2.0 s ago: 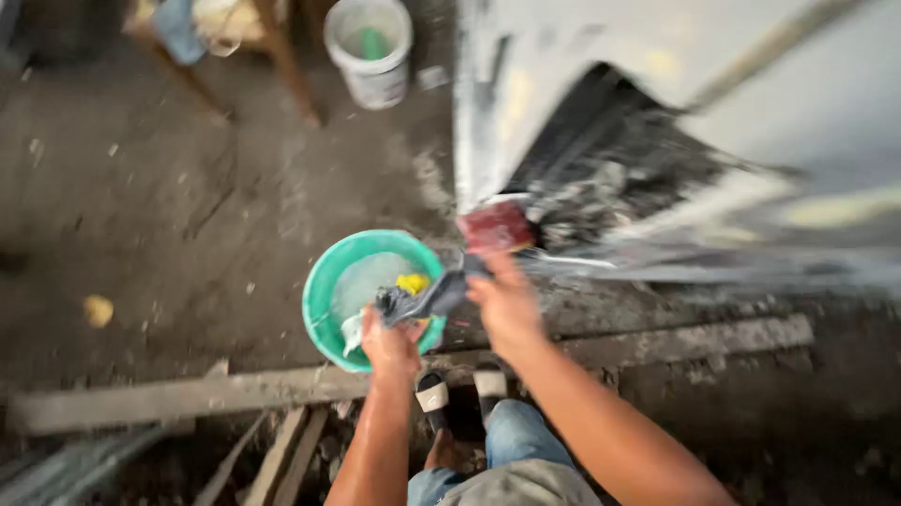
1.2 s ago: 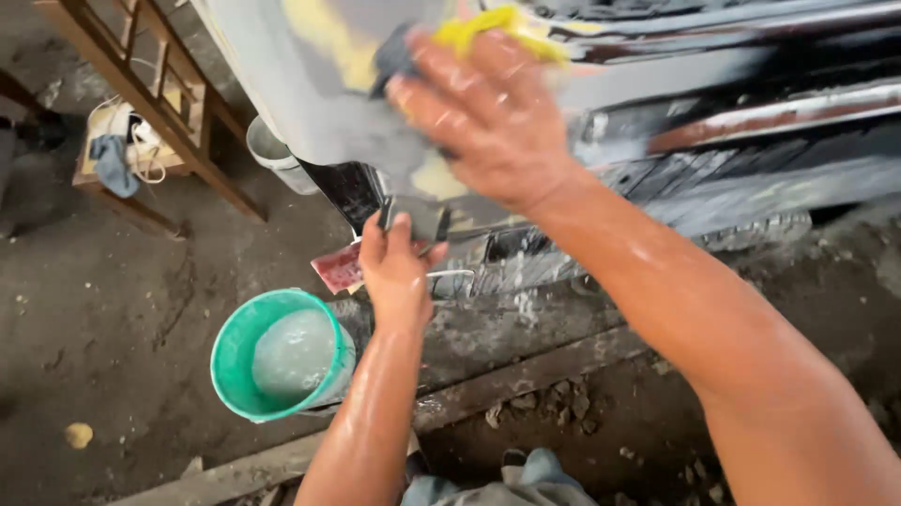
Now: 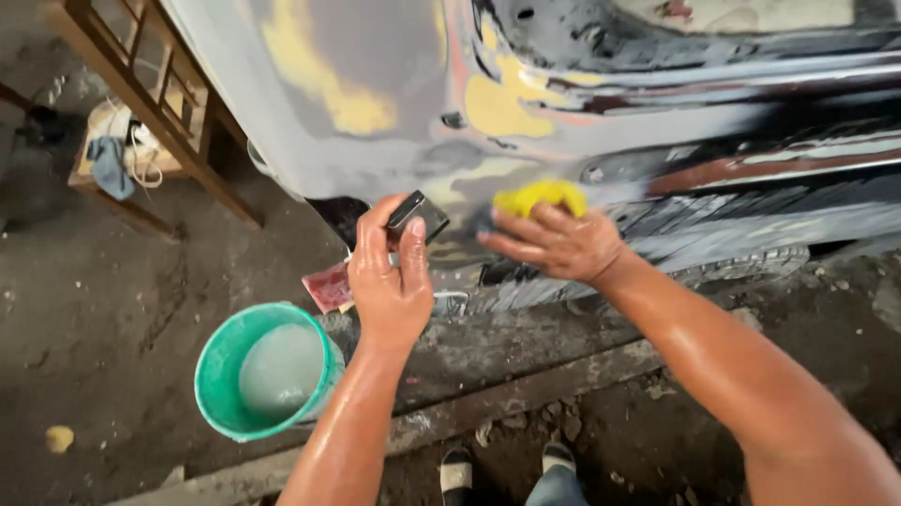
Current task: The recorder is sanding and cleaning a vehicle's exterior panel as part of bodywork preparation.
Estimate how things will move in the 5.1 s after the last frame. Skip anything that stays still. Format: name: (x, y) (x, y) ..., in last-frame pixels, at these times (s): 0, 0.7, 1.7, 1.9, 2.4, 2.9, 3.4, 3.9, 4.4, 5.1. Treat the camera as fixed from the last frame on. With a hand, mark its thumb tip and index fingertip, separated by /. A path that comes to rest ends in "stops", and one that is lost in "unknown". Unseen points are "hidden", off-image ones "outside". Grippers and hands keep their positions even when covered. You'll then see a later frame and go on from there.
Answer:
yellow and gray cloth: (529, 205) (615, 191) (641, 85) (668, 72) (634, 74) (628, 68) (604, 75) (600, 83) (666, 166) (728, 159)
small black sanding block: (417, 218) (524, 211) (501, 155) (497, 103) (489, 117) (489, 140) (511, 160) (541, 160) (533, 159) (540, 231)
left hand: (415, 224)/(403, 203) (523, 219)/(506, 194) (497, 171)/(489, 137) (485, 119)/(480, 72) (495, 136)/(474, 104) (473, 152)/(481, 139) (495, 198)/(507, 166) (530, 196)/(541, 175) (510, 193)/(526, 172) (518, 257)/(533, 241)
right hand: (529, 237)/(481, 233) (608, 228)/(581, 204) (627, 119)/(600, 99) (612, 120)/(641, 45) (594, 100)/(626, 36) (593, 97)/(628, 30) (567, 108)/(581, 47) (569, 112)/(585, 51) (640, 196)/(672, 164) (703, 190)/(743, 153)

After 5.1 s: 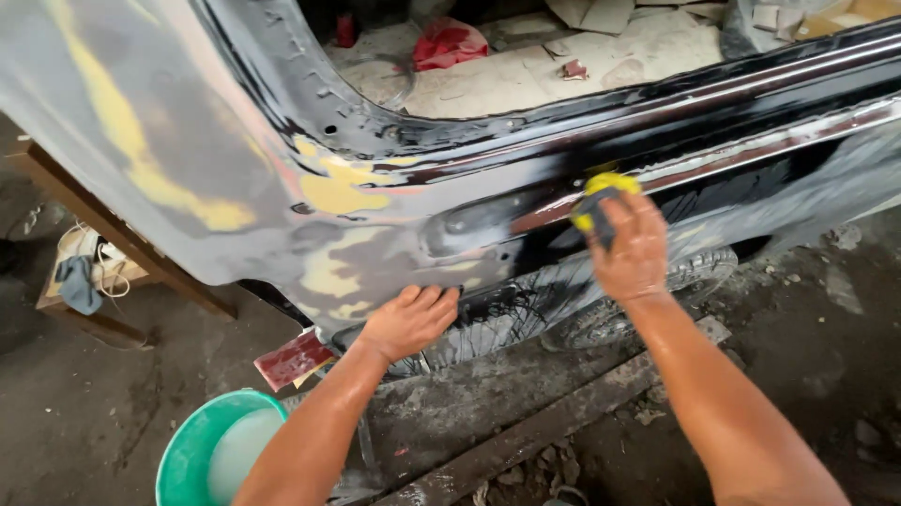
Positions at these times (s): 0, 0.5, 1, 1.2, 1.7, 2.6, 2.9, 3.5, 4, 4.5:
yellow and gray cloth: (602, 204) (635, 201) (641, 196) (590, 212) (553, 224) (542, 226) (543, 220) (544, 230) stops
small black sanding block: (455, 291) (491, 266) (529, 239) (517, 249) (488, 275) (437, 253) (419, 246) (455, 282) hidden hidden
left hand: (438, 319)/(450, 301) (494, 304)/(512, 286) (522, 274)/(532, 252) (512, 305)/(519, 287) (474, 305)/(482, 288) (485, 313)/(492, 297) (410, 280)/(418, 259) (439, 311)/(444, 293) (437, 302)/(442, 282) (426, 299)/(430, 275)
right hand: (592, 232)/(609, 199) (612, 224)/(638, 195) (619, 226)/(640, 194) (583, 244)/(590, 212) (535, 248)/(547, 218) (530, 250)/(536, 224) (533, 244)/(540, 217) (527, 251)/(539, 226) stops

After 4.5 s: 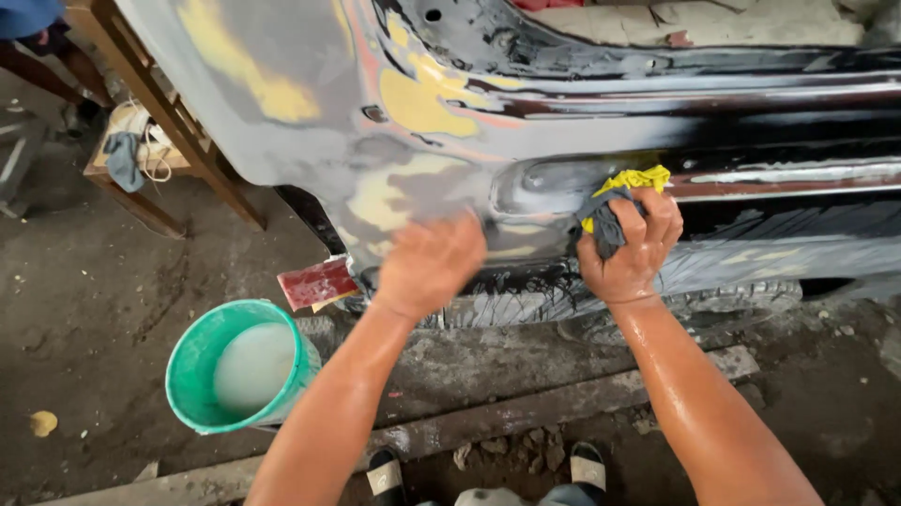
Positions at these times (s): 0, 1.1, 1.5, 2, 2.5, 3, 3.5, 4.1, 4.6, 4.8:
yellow and gray cloth: (617, 204) (554, 216) (554, 217) (552, 215) (553, 215) (552, 216) (547, 214) (553, 213) stops
small black sanding block: hidden (462, 250) (365, 168) (365, 165) (362, 231) (368, 215) (462, 245) (466, 207) (469, 166) (471, 146)
left hand: (459, 253)/(470, 228) (441, 277)/(453, 260) (371, 196)/(357, 179) (373, 206)/(376, 188) (377, 238)/(360, 230) (379, 229)/(364, 218) (446, 267)/(456, 246) (467, 239)/(482, 211) (461, 236)/(484, 216) (452, 173)/(450, 150)
right hand: (584, 229)/(614, 202) (535, 241)/(550, 216) (531, 237)/(543, 215) (529, 234)/(545, 213) (526, 232)/(544, 211) (527, 230)/(543, 211) (523, 233)/(543, 212) (533, 236)/(545, 215) (531, 239)/(544, 220) (532, 245)/(546, 220)

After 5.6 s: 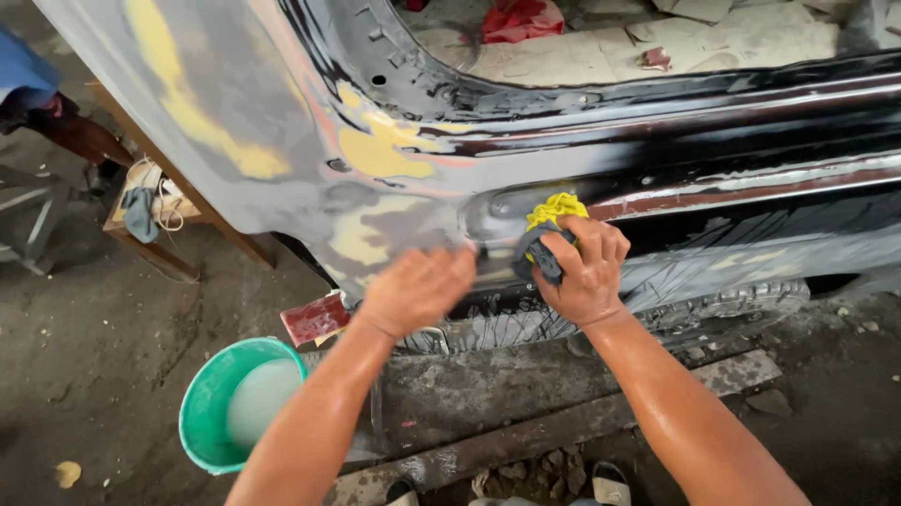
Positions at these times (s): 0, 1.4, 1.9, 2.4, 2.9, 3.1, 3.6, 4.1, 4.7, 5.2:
yellow and gray cloth: (549, 232) (637, 210) (638, 210) (638, 213) (636, 211) (567, 230) (370, 214) (439, 239) (486, 244) (478, 240)
small black sanding block: (477, 254) hidden hidden hidden (485, 236) (442, 276) (288, 222) (378, 245) (403, 265) (394, 259)
left hand: (456, 265)/(464, 246) (525, 294)/(541, 272) (539, 296)/(555, 275) (538, 284)/(560, 262) (465, 270)/(479, 248) (422, 306)/(442, 286) (311, 233)/(285, 221) (366, 268)/(369, 249) (384, 290)/(396, 271) (380, 285)/(387, 266)
right hand: (539, 259)/(544, 235) (617, 237)/(642, 207) (620, 236)/(642, 209) (617, 238)/(643, 212) (613, 235)/(638, 207) (551, 262)/(558, 243) (383, 243)/(356, 230) (456, 251)/(427, 257) (492, 268)/(472, 266) (480, 268)/(457, 258)

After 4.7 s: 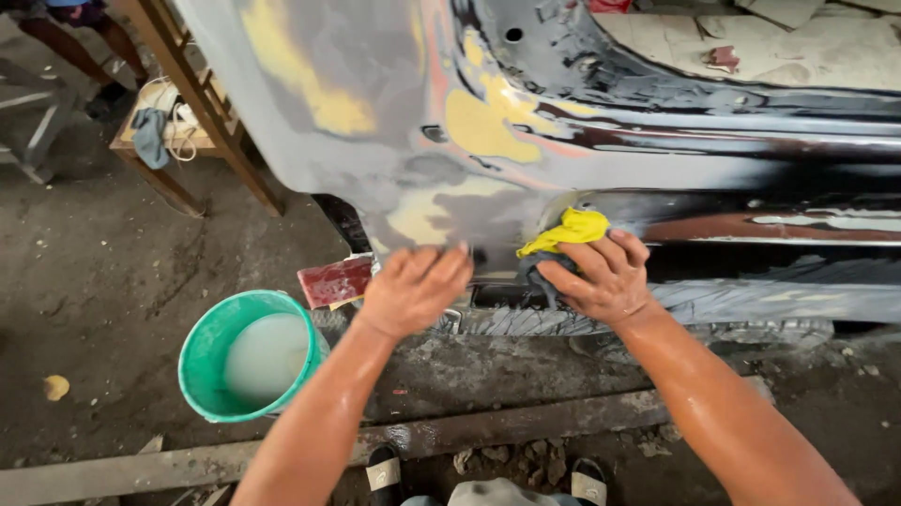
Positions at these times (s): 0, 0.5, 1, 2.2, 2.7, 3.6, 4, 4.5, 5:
yellow and gray cloth: (560, 246) (553, 241) (500, 101) (497, 131) (494, 150) (542, 262) (546, 288) (614, 303) (608, 312)
small black sanding block: (473, 256) (465, 249) (427, 212) (350, 45) (348, 33) (434, 282) (491, 257) hidden hidden
left hand: (448, 279)/(466, 262) (445, 274)/(459, 256) (404, 231)/(416, 209) (351, 114)/(342, 67) (355, 117)/(352, 69) (406, 302)/(428, 287) (453, 283)/(482, 259) (529, 294)/(555, 270) (597, 302)/(623, 279)
right hand: (560, 272)/(542, 268) (548, 270)/(530, 257) (475, 145)/(478, 107) (463, 149)/(496, 126) (463, 173)/(496, 144) (537, 283)/(531, 261) (542, 313)/(550, 282) (621, 293)/(649, 303) (626, 302)/(637, 304)

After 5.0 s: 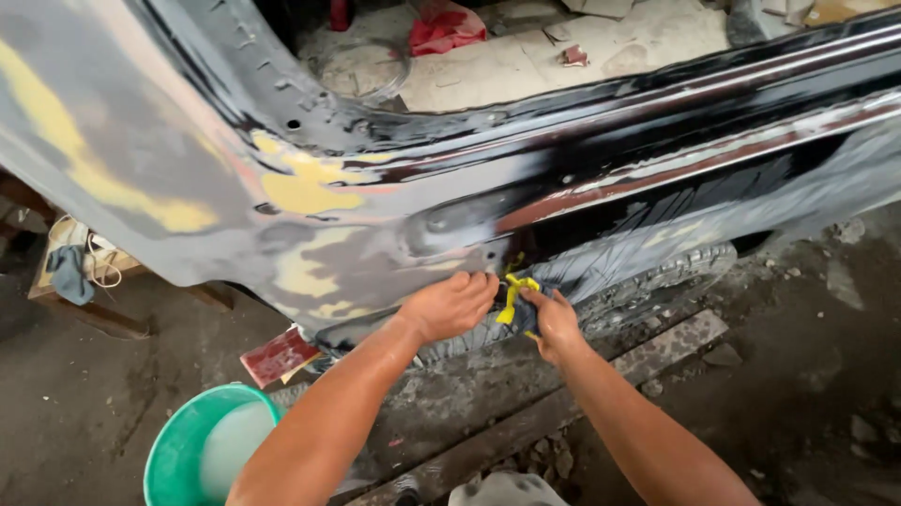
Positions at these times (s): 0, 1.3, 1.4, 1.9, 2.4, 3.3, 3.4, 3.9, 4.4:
yellow and gray cloth: (520, 304) (543, 307) (545, 313) (509, 363) (502, 355) (505, 245) (551, 222) (728, 190) (766, 166)
small black sanding block: hidden hidden hidden (464, 321) (463, 331) (619, 252) (627, 245) (754, 188) (760, 165)
left hand: (478, 304)/(492, 276) (474, 308)/(475, 293) (474, 306)/(476, 290) (478, 328)/(461, 313) (480, 339)/(463, 312) (523, 264)/(494, 240) (548, 247)/(530, 208) (692, 210)/(714, 159) (758, 182)/(750, 134)
right hand: (526, 291)/(545, 287) (553, 287)/(564, 287) (551, 292)/(542, 293) (510, 334)/(515, 328) (496, 336)/(494, 323) (622, 265)/(626, 257) (631, 259)/(642, 248) (751, 193)/(766, 185) (742, 180)/(770, 169)

